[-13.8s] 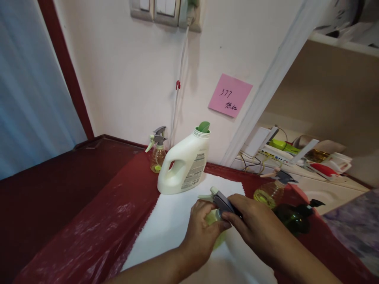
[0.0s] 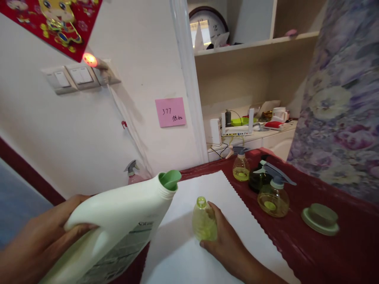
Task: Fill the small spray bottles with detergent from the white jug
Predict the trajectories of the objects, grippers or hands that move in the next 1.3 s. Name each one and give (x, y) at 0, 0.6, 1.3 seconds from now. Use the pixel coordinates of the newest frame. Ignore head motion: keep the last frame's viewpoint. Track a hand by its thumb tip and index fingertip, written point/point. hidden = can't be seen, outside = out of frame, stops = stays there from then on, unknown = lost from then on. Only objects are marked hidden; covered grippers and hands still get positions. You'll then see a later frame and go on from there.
white detergent jug with green spout: (115, 230) (126, 224) (124, 221)
small ribbed yellow-green bottle: (204, 222) (201, 214) (201, 213)
left hand: (93, 217)/(90, 213) (113, 216)/(108, 214) (114, 215)/(112, 212)
right hand: (206, 242)/(208, 203) (203, 232)/(203, 198) (198, 224)/(204, 195)

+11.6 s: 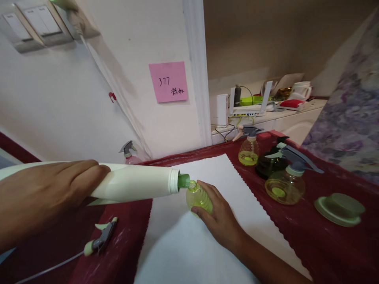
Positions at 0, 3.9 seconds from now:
white detergent jug with green spout: (99, 184) (139, 168)
left hand: (97, 198)/(94, 193) (118, 169)/(112, 170)

